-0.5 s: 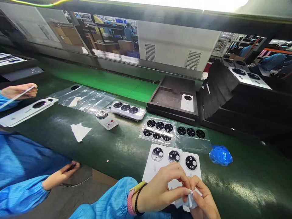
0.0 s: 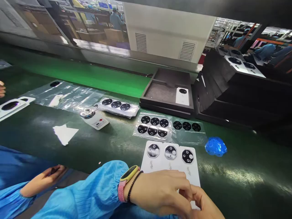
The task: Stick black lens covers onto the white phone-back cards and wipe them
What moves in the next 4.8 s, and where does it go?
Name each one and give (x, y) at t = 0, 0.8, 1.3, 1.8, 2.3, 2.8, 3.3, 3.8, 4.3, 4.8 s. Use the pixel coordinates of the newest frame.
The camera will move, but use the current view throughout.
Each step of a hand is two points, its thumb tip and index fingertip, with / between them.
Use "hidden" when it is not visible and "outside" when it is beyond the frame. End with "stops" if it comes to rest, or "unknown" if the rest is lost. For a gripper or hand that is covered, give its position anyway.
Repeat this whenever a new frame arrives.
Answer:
white wiping cloth: (190, 178) (191, 161) (188, 158) (185, 157) (186, 156) (190, 154) (183, 153) (182, 153) stops
left hand: (188, 216)/outside (186, 186)/(190, 185) (184, 177)/(186, 180) (184, 178)/(185, 183) (185, 182)/(186, 181) (185, 182)/(187, 182) (185, 182)/(185, 183) (183, 182)/(186, 183) (185, 184)/(184, 181) (183, 188)/(185, 188)
right hand: (183, 216)/(182, 205) (190, 155)/(187, 157) (187, 154)/(183, 155) (188, 154)/(183, 154) (188, 152)/(183, 155) (188, 150)/(185, 152) (184, 151)/(179, 150) (184, 151)/(178, 150) (185, 151)/(178, 151) (178, 149)/(176, 151)

